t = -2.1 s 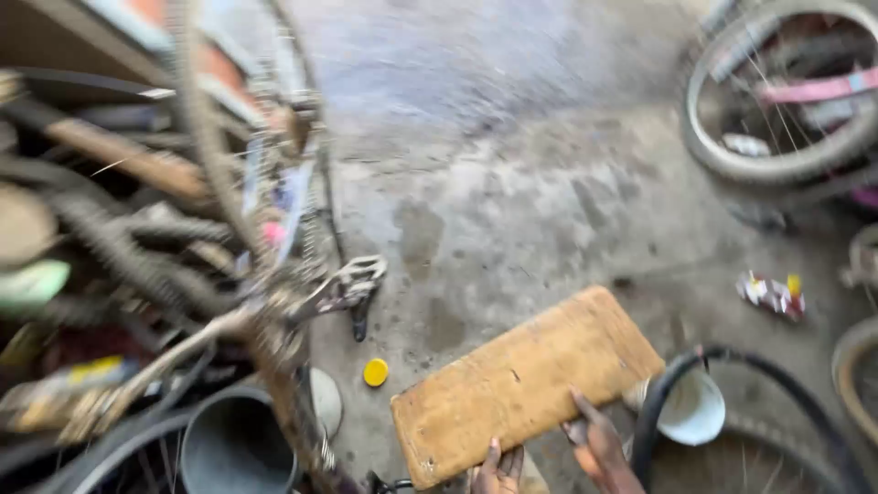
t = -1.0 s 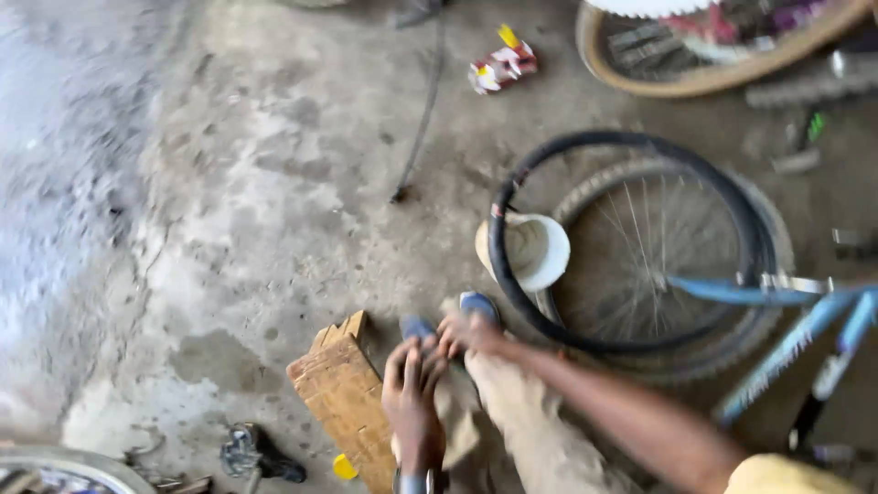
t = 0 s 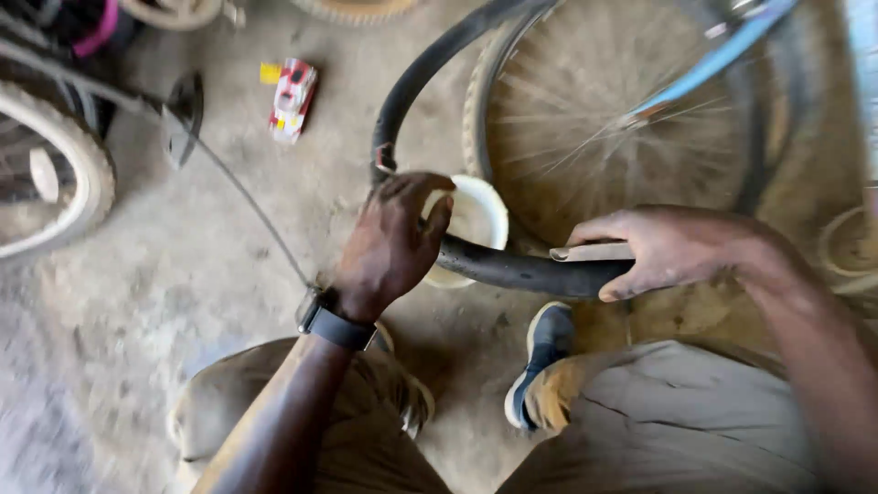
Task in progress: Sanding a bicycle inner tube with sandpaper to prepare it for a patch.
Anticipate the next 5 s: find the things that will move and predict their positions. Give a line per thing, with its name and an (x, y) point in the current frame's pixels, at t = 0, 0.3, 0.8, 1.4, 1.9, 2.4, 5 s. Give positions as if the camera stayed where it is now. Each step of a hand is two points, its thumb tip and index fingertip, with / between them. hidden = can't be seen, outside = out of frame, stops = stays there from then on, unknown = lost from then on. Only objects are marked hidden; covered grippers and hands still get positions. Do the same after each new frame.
black bicycle inner tube: (528, 273) (649, 455) outside outside outside outside hidden
folded piece of sandpaper: (593, 252) (661, 273) outside outside outside outside hidden
left hand: (444, 199)/(452, 189) (514, 301)/(485, 335) (681, 430)/(681, 415) outside/(640, 436) outside/(627, 438) (527, 432)/(580, 371) unknown
right hand: (613, 301)/(578, 253) (662, 335)/(624, 267) outside outside outside (838, 480)/(867, 445) unknown

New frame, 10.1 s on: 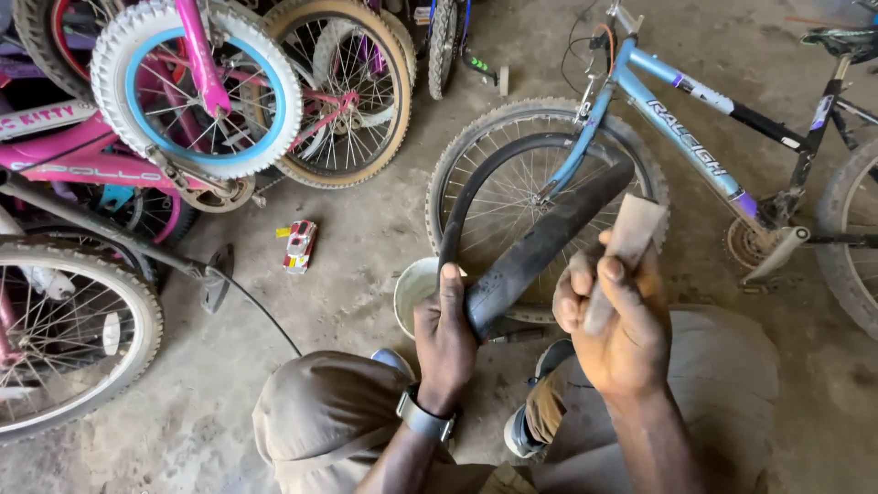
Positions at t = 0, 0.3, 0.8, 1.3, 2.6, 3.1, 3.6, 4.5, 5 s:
black bicycle inner tube: (519, 268) (484, 314) (505, 328) (520, 293) (490, 271) (463, 261) (486, 259) (538, 223) (480, 268)
folded piece of sandpaper: (626, 254) (528, 233) (508, 193) (573, 131) (588, 200) (518, 220) (611, 245) (440, 243) (522, 312)
left hand: (450, 271)/(478, 331) (439, 278)/(491, 315) (463, 296)/(505, 324) (454, 285)/(489, 303) (445, 271)/(475, 299) (430, 273)/(448, 311) (428, 275)/(446, 307) (444, 282)/(471, 292) (428, 261)/(455, 292)
right hand: (613, 264)/(608, 237) (507, 245)/(524, 207) (489, 209)/(512, 171) (549, 181)/(548, 129) (551, 205)/(595, 188) (494, 223)/(531, 191) (593, 245)/(610, 232) (439, 282)/(396, 257) (502, 348)/(472, 347)

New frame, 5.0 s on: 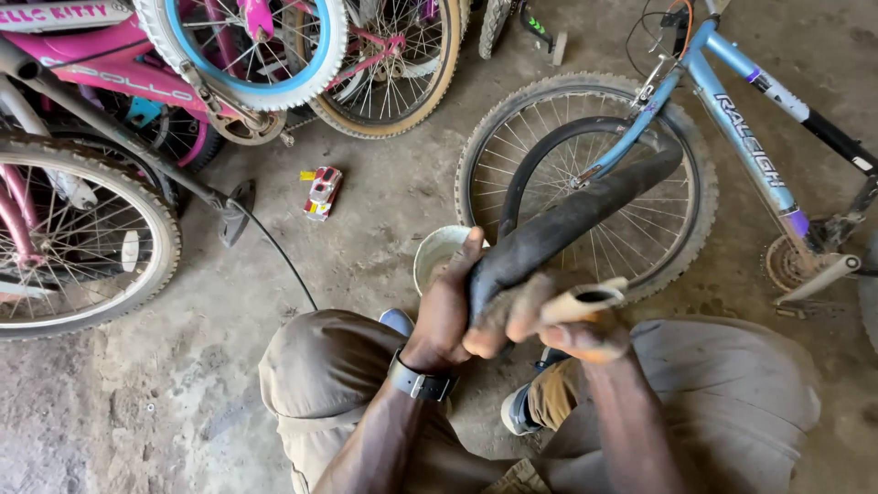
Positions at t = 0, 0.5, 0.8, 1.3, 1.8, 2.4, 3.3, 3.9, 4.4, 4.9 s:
black bicycle inner tube: (528, 247) (528, 242) (529, 241) (521, 212) (538, 205) (522, 210) (534, 215) (547, 218) (529, 215) (542, 252)
folded piece of sandpaper: (583, 302) (623, 338) (649, 309) (590, 207) (591, 195) (566, 199) (583, 204) (597, 190) (567, 222) (590, 236)
left hand: (473, 231)/(497, 269) (466, 231)/(489, 271) (469, 244)/(493, 267) (522, 240)/(513, 202) (558, 224)/(533, 184) (543, 230)/(524, 193) (534, 261)/(522, 211) (537, 255)/(529, 199) (540, 266)/(532, 201) (532, 280)/(531, 214)
right hand: (553, 338)/(520, 331) (570, 352)/(544, 343) (614, 335)/(578, 303) (577, 208)/(583, 216) (586, 187)/(589, 191) (575, 178)/(577, 185) (575, 223)/(575, 212) (583, 198)/(580, 210) (570, 229)/(568, 207) (589, 229)/(590, 221)

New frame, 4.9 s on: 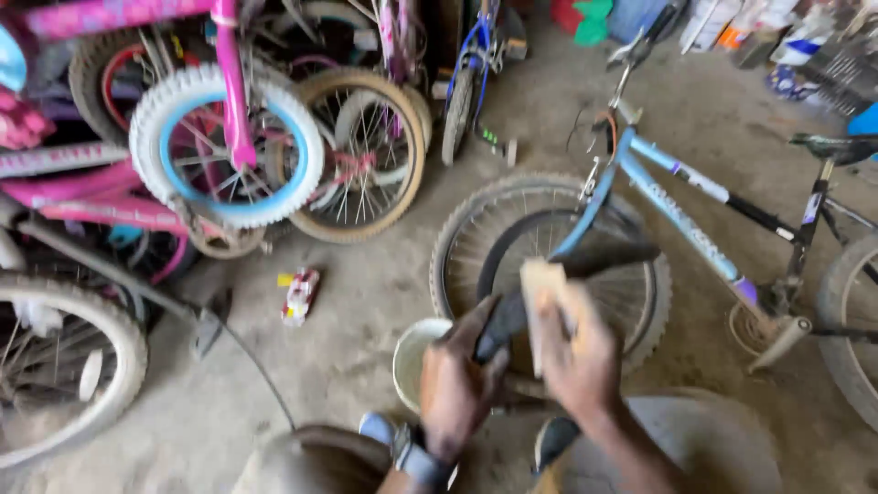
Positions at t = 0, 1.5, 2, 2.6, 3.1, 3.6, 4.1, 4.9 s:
black bicycle inner tube: (505, 316) (515, 288) (513, 308) (504, 316) (525, 311) (514, 303) (500, 298) (500, 295)
folded piece of sandpaper: (543, 302) (559, 303) (547, 313) (533, 319) (560, 264) (574, 316) (540, 318) (528, 237)
left hand: (498, 342)/(493, 282) (513, 309)/(518, 298) (486, 284)/(490, 337) (482, 290)/(486, 336) (502, 301)/(499, 347) (473, 287)/(491, 343) (481, 293)/(490, 346) (471, 290)/(486, 343)
right hand: (541, 296)/(542, 288) (554, 304)/(562, 297) (539, 308)/(544, 340) (531, 305)/(534, 315) (554, 279)/(554, 276) (567, 308)/(569, 314) (548, 297)/(549, 305) (534, 236)/(532, 252)

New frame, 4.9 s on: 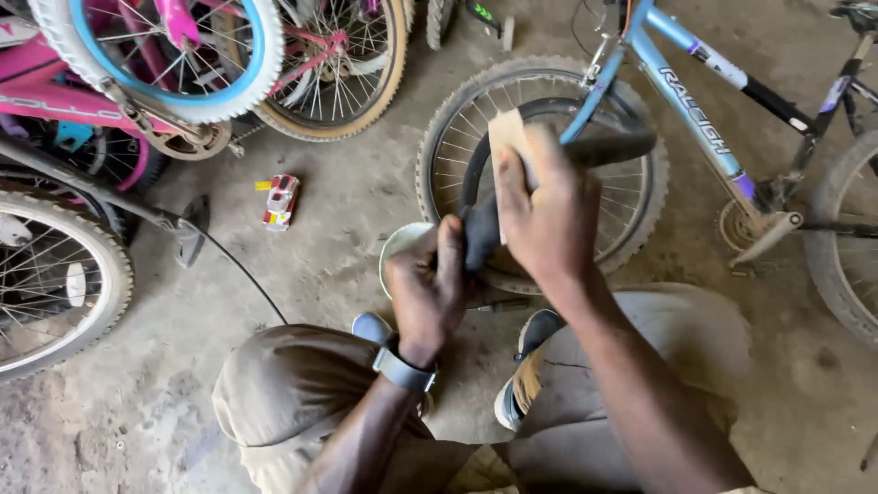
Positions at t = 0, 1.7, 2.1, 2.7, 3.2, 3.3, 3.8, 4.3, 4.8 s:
black bicycle inner tube: (481, 231) hidden (437, 250) (477, 233) (480, 240) (481, 238) (478, 237) (485, 208) (523, 216)
folded piece of sandpaper: (509, 158) hidden hidden (531, 185) (558, 257) (554, 256) (556, 256) (557, 234) (640, 231)
left hand: (449, 227)/(468, 284) (421, 261)/(422, 263) (402, 247)/(424, 262) (433, 231)/(443, 265) (432, 228)/(453, 266) (434, 225)/(455, 264) (432, 221)/(444, 257) (455, 255)/(456, 213) (491, 275)/(490, 279)

